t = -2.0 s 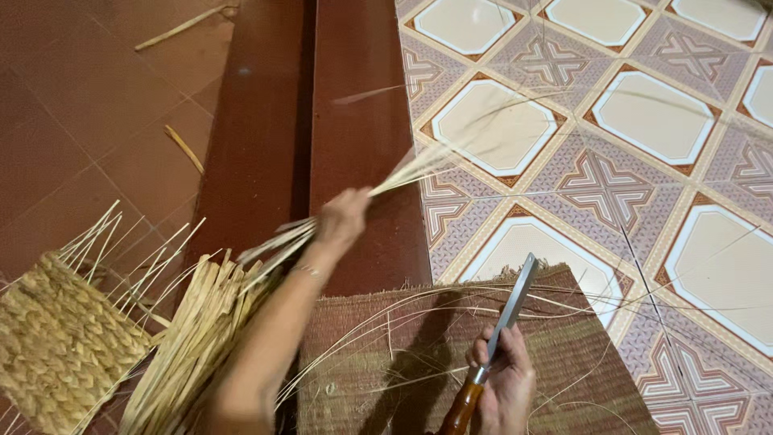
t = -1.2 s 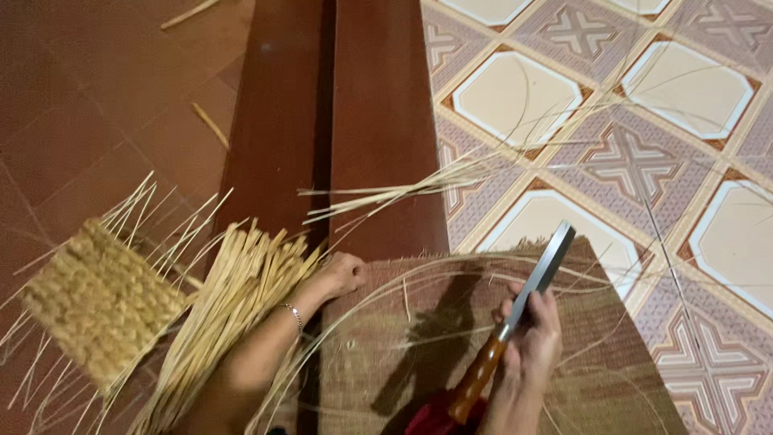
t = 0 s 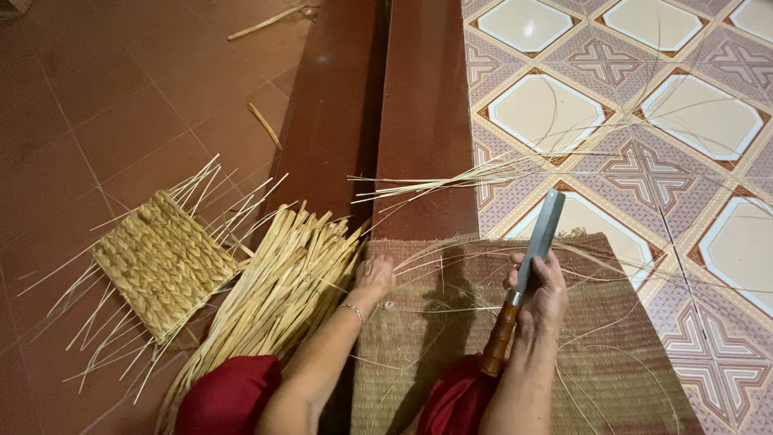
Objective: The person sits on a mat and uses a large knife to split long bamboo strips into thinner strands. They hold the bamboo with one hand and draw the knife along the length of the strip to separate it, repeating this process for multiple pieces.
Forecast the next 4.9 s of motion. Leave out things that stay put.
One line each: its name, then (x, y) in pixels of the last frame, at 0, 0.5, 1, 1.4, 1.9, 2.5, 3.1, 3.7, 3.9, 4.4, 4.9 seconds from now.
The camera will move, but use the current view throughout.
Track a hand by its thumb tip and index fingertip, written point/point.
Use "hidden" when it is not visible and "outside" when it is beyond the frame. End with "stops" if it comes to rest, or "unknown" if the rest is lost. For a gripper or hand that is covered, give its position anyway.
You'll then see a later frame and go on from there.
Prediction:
large knife with wooden handle: (522, 284) (429, 308) (474, 299) (389, 327) (366, 339) (398, 322) (432, 307) (363, 335) (374, 327) (442, 305) (389, 330)
long bamboo strip: (483, 240) (476, 236) (448, 254) (434, 234) (442, 243) (454, 250) (454, 255) (473, 251) (476, 258) (471, 260) (484, 292)
left hand: (390, 276)/(388, 274) (388, 260)/(394, 246) (285, 300)/(291, 303) (326, 304)/(332, 304) (335, 322)/(343, 317) (287, 327)/(297, 322) (236, 319)/(246, 319) (338, 300)/(340, 305) (328, 302)/(329, 306) (270, 295)/(274, 297) (323, 298)/(330, 294)
right hand: (538, 260)/(537, 244) (433, 278)/(429, 246) (479, 274)/(476, 246) (383, 310)/(379, 273) (364, 317)/(362, 303) (400, 298)/(397, 284) (434, 277)/(436, 264) (363, 307)/(364, 294) (375, 299)/(379, 286) (451, 272)/(450, 260) (387, 297)/(382, 280)

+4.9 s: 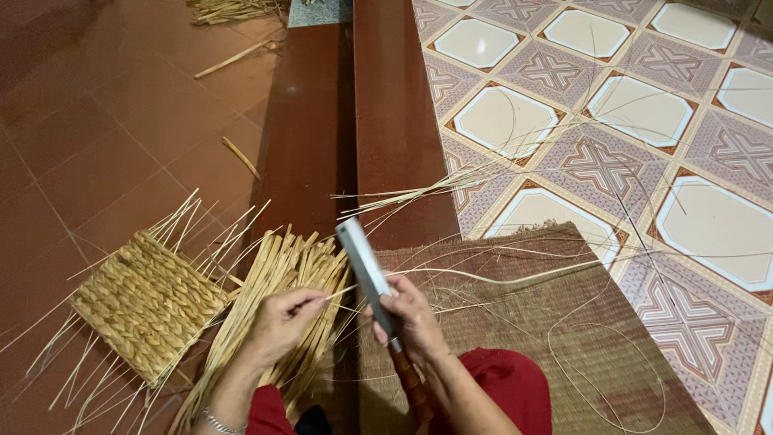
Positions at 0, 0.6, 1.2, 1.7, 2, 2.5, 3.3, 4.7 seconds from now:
large knife with wooden handle: (388, 324) (399, 314) (424, 305) (425, 302) (424, 303) (399, 320) (390, 343) (412, 358)
long bamboo strip: (471, 277) (425, 247) (370, 255) (10, 250) (53, 303) (179, 294) (283, 307) (309, 292)
left hand: (321, 305)/(327, 301) (304, 319)/(313, 316) (266, 284)/(263, 279) outside outside/(9, 299) (70, 330)/(78, 328) (448, 370)/(450, 350) (372, 335)/(378, 331)
right hand: (382, 293)/(376, 279) (398, 285)/(389, 265) (421, 277)/(415, 248) (419, 267)/(424, 250) (425, 264)/(412, 255) (381, 314)/(369, 285) (380, 323)/(360, 304) (425, 324)/(391, 323)

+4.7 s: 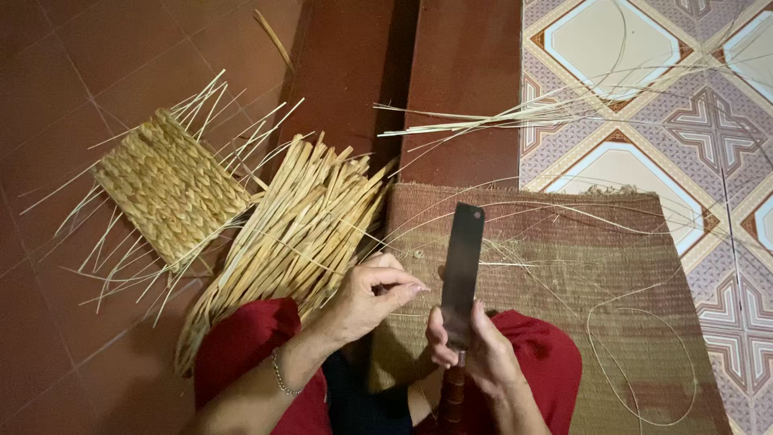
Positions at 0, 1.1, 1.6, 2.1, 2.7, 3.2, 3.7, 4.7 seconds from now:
large knife with wooden handle: (457, 329) (456, 336) (451, 336) (451, 338) (447, 335) (452, 334) (447, 331) (484, 310)
left hand: (415, 292)/(422, 288) (420, 295)/(422, 293) (421, 295)/(421, 295) (421, 297)/(418, 301) (420, 297)/(416, 301) (413, 292)/(411, 295) (423, 288)/(419, 292) (395, 274)/(393, 282)
right hand: (481, 297)/(438, 281) (480, 308)/(446, 355) (478, 308)/(447, 353) (477, 307)/(443, 354) (473, 302)/(439, 349) (477, 303)/(427, 307) (471, 298)/(431, 318) (508, 275)/(477, 289)

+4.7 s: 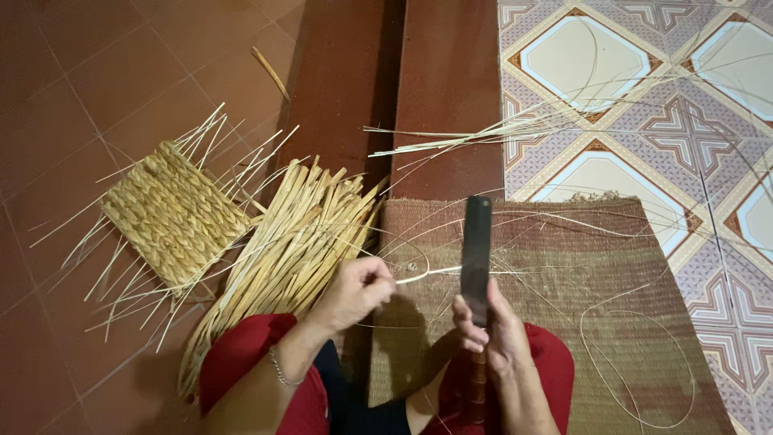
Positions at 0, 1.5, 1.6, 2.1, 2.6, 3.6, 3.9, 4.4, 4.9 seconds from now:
large knife with wooden handle: (476, 314) (472, 291) (463, 284) (430, 280) (418, 287) (492, 272) (514, 272) (439, 278) (415, 269)
long bamboo strip: (350, 245) (369, 249) (374, 256) (419, 253) (366, 229) (235, 206) (230, 211) (251, 191) (282, 201)
left hand: (389, 283)/(387, 291) (288, 263)/(293, 274) (292, 269)/(296, 283) (377, 287)/(370, 227) (368, 228)/(375, 228) (60, 184)/(75, 191) outside (64, 171)/(87, 170) (161, 194)/(178, 181)
right hand: (496, 279)/(468, 294) (494, 267)/(464, 270) (484, 261)/(458, 269) (441, 248)/(422, 245) (438, 247)/(408, 262) (516, 244)/(495, 249) (545, 255)/(520, 252) (458, 251)/(425, 231) (421, 244)/(414, 224)

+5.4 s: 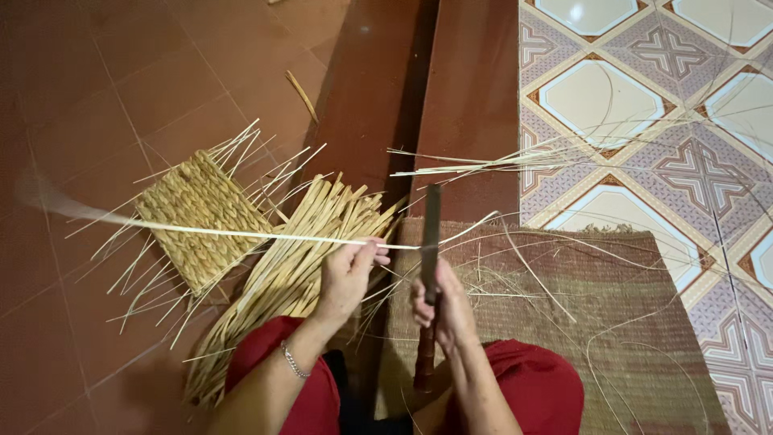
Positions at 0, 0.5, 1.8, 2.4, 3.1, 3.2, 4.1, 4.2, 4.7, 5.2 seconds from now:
large knife with wooden handle: (429, 290) (454, 293) (499, 299) (641, 345) (629, 338) (641, 345) (484, 346) (425, 345) (410, 312) (412, 296)
long bamboo strip: (296, 238) (242, 223) (146, 212) (203, 135) (303, 349) (305, 367) (273, 265) (283, 273) (307, 306) (288, 300)
left hand: (371, 246)/(381, 248) (251, 221)/(262, 220) (6, 207)/(20, 202) (94, 168)/(106, 159) (388, 295)/(410, 282) (365, 323)/(394, 306) (366, 256)/(372, 251) (371, 267)/(377, 261) (377, 313)/(375, 317) (371, 281)/(372, 272)
right hand: (441, 261)/(424, 267) (469, 264)/(452, 254) (531, 272)/(489, 270) (695, 353)/(655, 331) (639, 319)/(632, 315) (653, 331)/(642, 321) (512, 339)/(444, 311) (448, 336)/(401, 309) (407, 299)/(396, 273) (409, 290)/(405, 263)

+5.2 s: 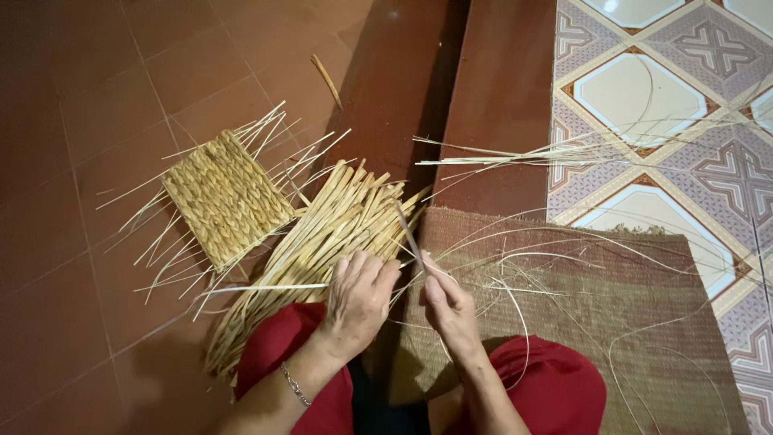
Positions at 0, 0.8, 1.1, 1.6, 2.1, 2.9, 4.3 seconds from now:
large knife with wooden handle: (432, 290) (505, 296) (542, 303) (526, 307) (470, 293) (484, 299) (535, 291)
long bamboo strip: (308, 286) (262, 289) outside (388, 134) (522, 243) (552, 254) (578, 259)
left hand: (393, 273)/(394, 263) (87, 338)/(100, 331) outside/(9, 326) (327, 235)/(332, 227) (425, 275)/(428, 275) (428, 282)/(426, 284) (403, 282)/(401, 289)
right hand: (430, 284)/(426, 257) (512, 256)/(505, 251) (566, 270)/(544, 271) (548, 263)/(528, 250) (472, 280)/(466, 257) (485, 289)/(485, 279) (541, 279)/(545, 270)

